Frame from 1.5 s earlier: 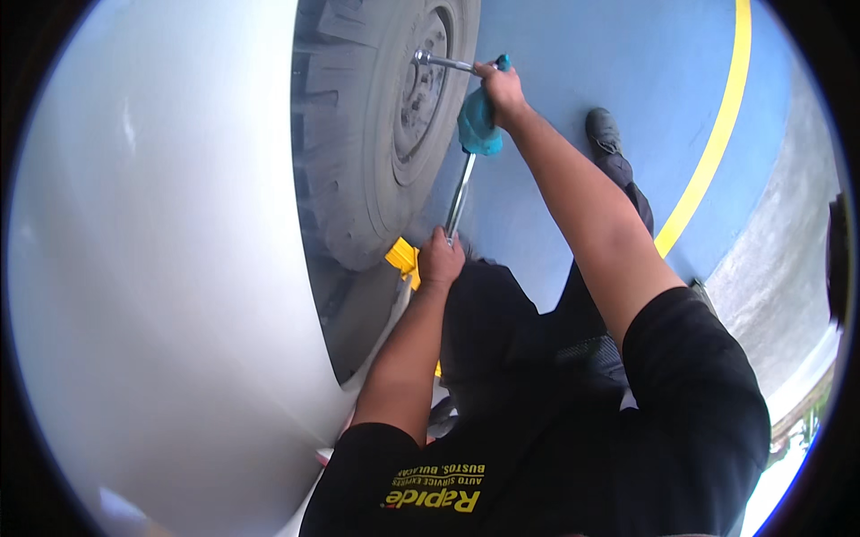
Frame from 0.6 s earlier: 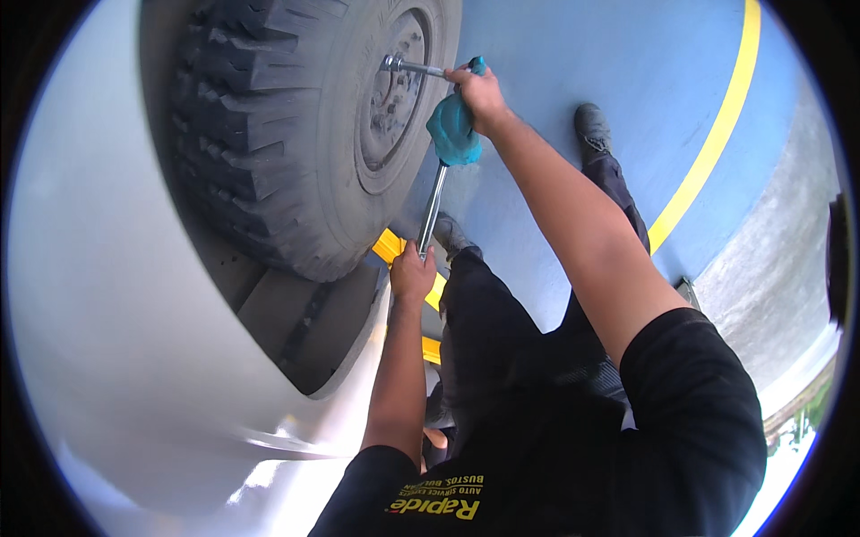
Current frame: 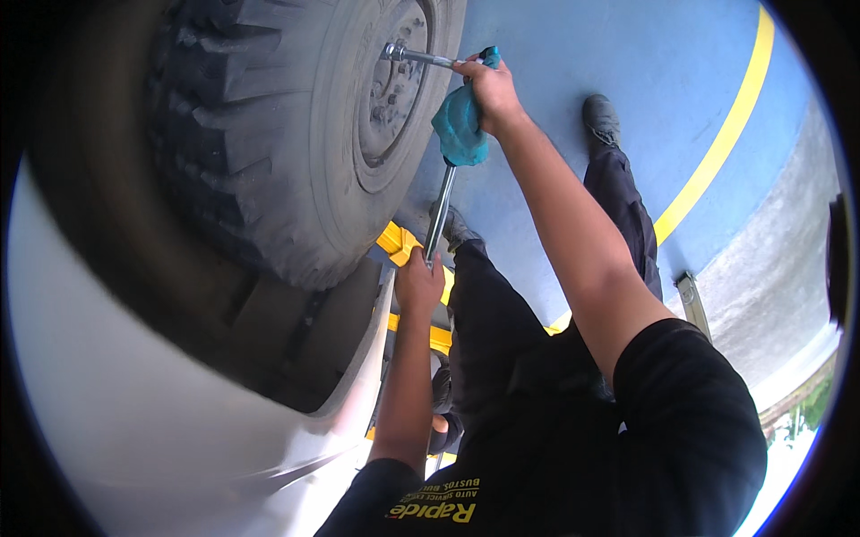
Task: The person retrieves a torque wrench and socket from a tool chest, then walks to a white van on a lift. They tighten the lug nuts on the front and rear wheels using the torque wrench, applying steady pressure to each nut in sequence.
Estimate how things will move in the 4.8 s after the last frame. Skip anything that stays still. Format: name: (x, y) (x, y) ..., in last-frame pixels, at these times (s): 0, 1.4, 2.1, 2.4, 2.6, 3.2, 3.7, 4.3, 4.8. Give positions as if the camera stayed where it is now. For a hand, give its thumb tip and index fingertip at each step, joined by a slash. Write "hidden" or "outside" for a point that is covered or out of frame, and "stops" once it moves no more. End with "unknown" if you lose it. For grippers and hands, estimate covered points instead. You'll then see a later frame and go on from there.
chrome torque wrench with socket extension: (450, 168) (484, 150) (480, 140) (460, 154) (470, 150) (462, 148) (456, 159) (460, 160) (445, 154)
teal rag: (460, 126) (492, 107) (487, 100) (475, 115) (482, 110) (472, 109) (444, 177) (446, 174) (471, 177)
left hand: (439, 255)/(424, 255) (463, 245)/(447, 246) (466, 256)/(442, 253) (452, 226)/(438, 219) (456, 250)/(439, 243) (442, 249)/(424, 247) (434, 246)/(421, 237) (436, 237)/(423, 228) (427, 234)/(415, 227)
right hand: (455, 65)/(464, 64) (491, 54)/(496, 57) (485, 50)/(487, 55) (461, 63)/(469, 59) (474, 56)/(478, 58) (472, 54)/(476, 60) (452, 109)/(464, 121) (454, 110)/(468, 111) (455, 122)/(464, 120)

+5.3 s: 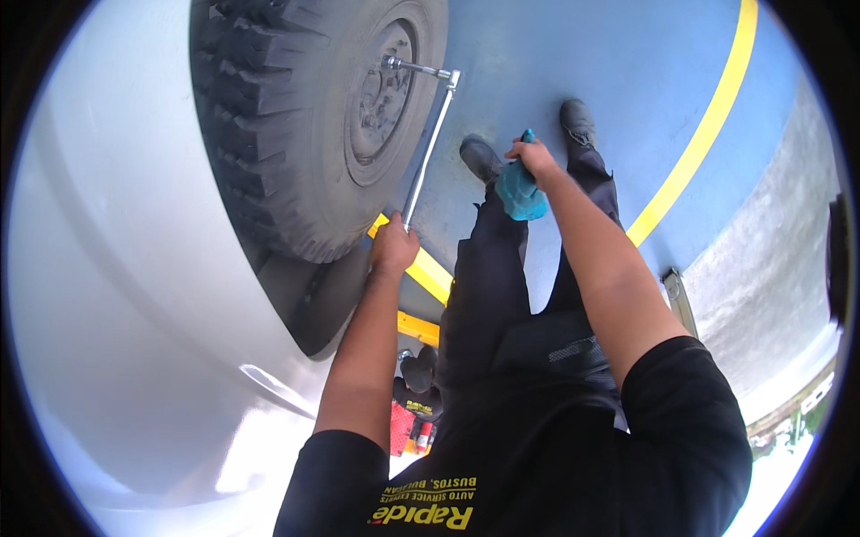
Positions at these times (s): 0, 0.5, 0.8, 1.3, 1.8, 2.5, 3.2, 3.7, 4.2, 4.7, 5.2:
chrome torque wrench with socket extension: (427, 153) (434, 153) (433, 146) (452, 152) (530, 198) (587, 247) (594, 234) (544, 185) (550, 195) (548, 189) (536, 199)
teal rag: (520, 191) (451, 181) (436, 186) (444, 174) (548, 146) (625, 122) (612, 178) (564, 148) (561, 159) (560, 155) (547, 150)
left hand: (411, 228)/(399, 221) (417, 229)/(406, 222) (417, 232)/(404, 224) (438, 236)/(425, 228) (514, 291)/(505, 274) (590, 364)/(580, 340) (568, 361)/(552, 346) (512, 315)/(494, 302) (512, 347)/(494, 331) (498, 339)/(477, 319) (493, 319)/(475, 301)
right hand: (509, 152)/(510, 145) (446, 133)/(443, 140) (431, 134)/(426, 142) (446, 122)/(444, 133) (567, 73)/(574, 57) (579, 58)/(561, 59) (599, 117)/(593, 104) (559, 86)/(562, 67) (560, 99)/(559, 76) (567, 90)/(568, 72) (561, 90)/(564, 75)

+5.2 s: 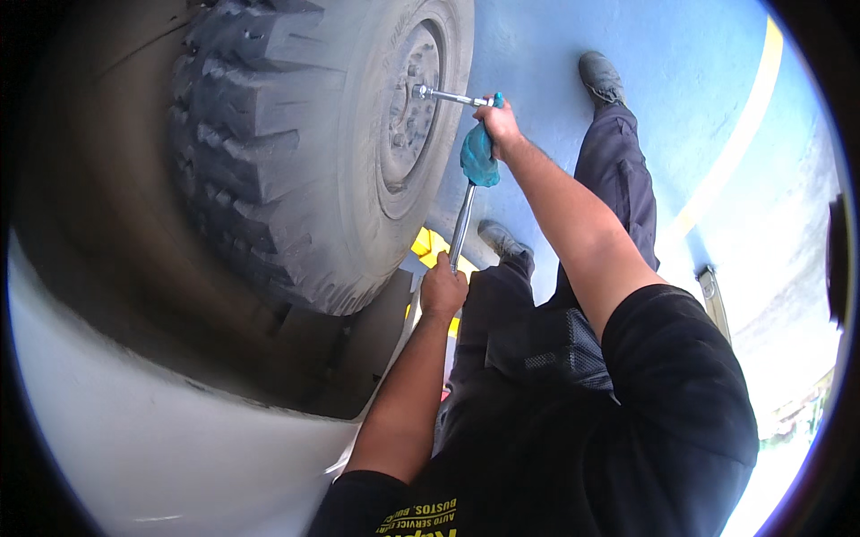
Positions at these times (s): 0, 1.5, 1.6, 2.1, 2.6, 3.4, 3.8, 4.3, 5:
chrome torque wrench with socket extension: (470, 189) (468, 178) (471, 176) (474, 177) (481, 178) (481, 211) (475, 204) (462, 210) (459, 216)
teal rag: (478, 154) (473, 142) (476, 138) (480, 141) (486, 139) (482, 176) (478, 171) (470, 174) (466, 179)
left hand: (456, 272)/(444, 261) (454, 272)/(443, 259) (461, 273)/(448, 260) (463, 272)/(451, 261) (475, 272)/(466, 266) (484, 282)/(472, 277) (475, 274)/(464, 267) (448, 296)/(435, 289) (446, 294)/(435, 285)
right hand: (474, 113)/(484, 97) (470, 103)/(473, 109) (471, 100)/(474, 107) (474, 102)/(475, 109) (480, 99)/(481, 108) (474, 137)/(477, 126) (471, 132)/(475, 120) (463, 134)/(466, 136) (470, 123)/(467, 138)

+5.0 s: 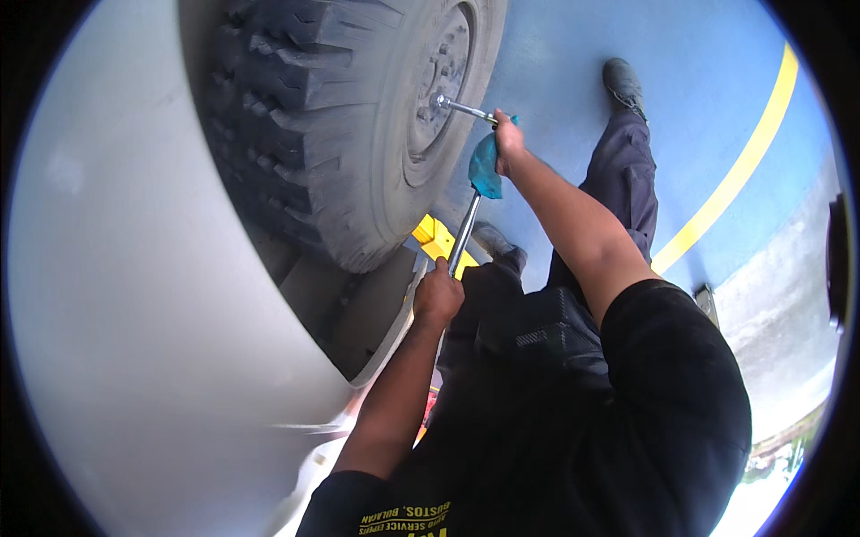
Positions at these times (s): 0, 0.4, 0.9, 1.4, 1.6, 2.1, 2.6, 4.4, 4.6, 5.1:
chrome torque wrench with socket extension: (476, 200) (474, 201) (478, 190) (479, 184) (482, 190) (488, 195) (491, 214) (470, 217) (468, 214) (463, 211)
teal rag: (485, 164) (483, 165) (491, 157) (493, 147) (489, 153) (493, 154) (495, 173) (480, 177) (477, 175) (502, 191)
left hand: (453, 281)/(442, 270) (451, 278)/(439, 269) (457, 284)/(444, 271) (453, 277)/(440, 266) (465, 286)/(450, 273) (470, 291)/(458, 279) (483, 299)/(472, 291) (447, 304)/(436, 292) (447, 295)/(435, 282) (443, 301)/(431, 291)
right hand: (498, 107)/(490, 122) (498, 109)/(489, 126) (481, 114)/(481, 119) (488, 116)/(486, 124) (488, 115)/(489, 121) (495, 117)/(494, 125) (491, 126)/(495, 120) (483, 129)/(485, 133) (480, 125)/(482, 129) (499, 153)/(493, 132)

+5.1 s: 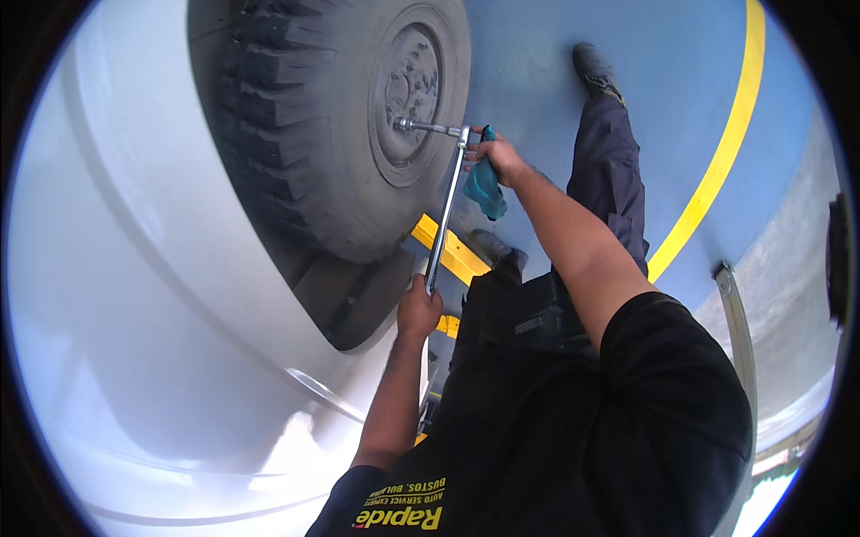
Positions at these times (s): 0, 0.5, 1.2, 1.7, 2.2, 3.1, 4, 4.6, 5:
chrome torque wrench with socket extension: (447, 207) (446, 203) (446, 201) (450, 204) (462, 202) (462, 198) (564, 76) (639, 156) (646, 121)
teal rag: (484, 185) (474, 182) (476, 178) (481, 178) (476, 174) (471, 168) (560, 129) outside outside
left hand: (436, 292)/(424, 284) (436, 290)/(422, 282) (434, 295)/(419, 282) (444, 292)/(430, 286) (465, 268)/(458, 271) (464, 261)/(455, 259) (557, 124)/(534, 97) (541, 209)/(576, 166) (586, 296)/(619, 234)
right hand: (475, 149)/(471, 131) (468, 145)/(467, 122) (467, 150)/(465, 122) (471, 143)/(466, 122) (463, 124)/(462, 128) (453, 128)/(455, 125) (523, 72)/(543, 60) outside outside

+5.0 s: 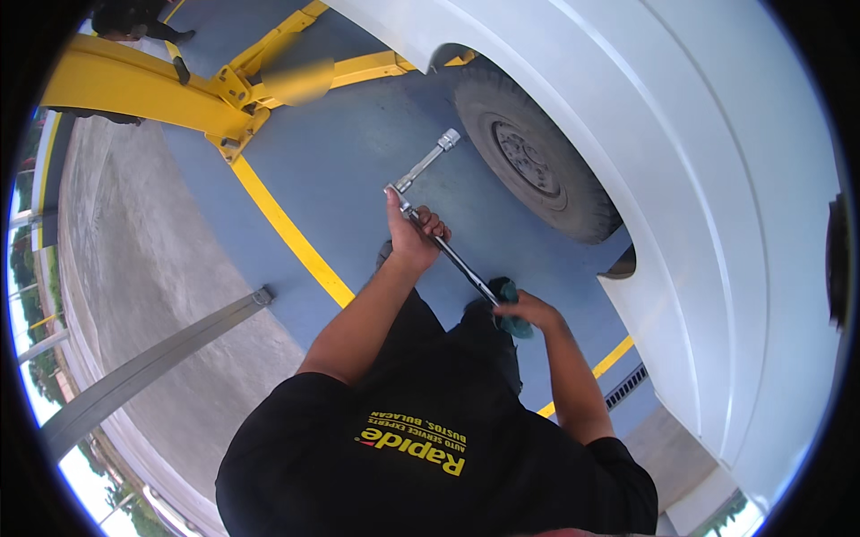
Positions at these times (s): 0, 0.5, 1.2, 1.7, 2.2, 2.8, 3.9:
chrome torque wrench with socket extension: (453, 255) (524, 269) (539, 261) (538, 253) (547, 261) stops
teal rag: (511, 309) (567, 318) (573, 309) (583, 313) (589, 315) (586, 309) (584, 305)
left hand: (384, 187)/(418, 221) (489, 204)/(492, 213) (518, 206)/(510, 212) (508, 199)/(512, 208) (515, 205)/(516, 212) (509, 203)/(516, 208) (508, 220)/(508, 220)
right hand: (497, 302)/(498, 308) (561, 325)/(561, 317) (561, 313)/(565, 310) (568, 312)/(573, 313) (577, 315)/(584, 305) stops

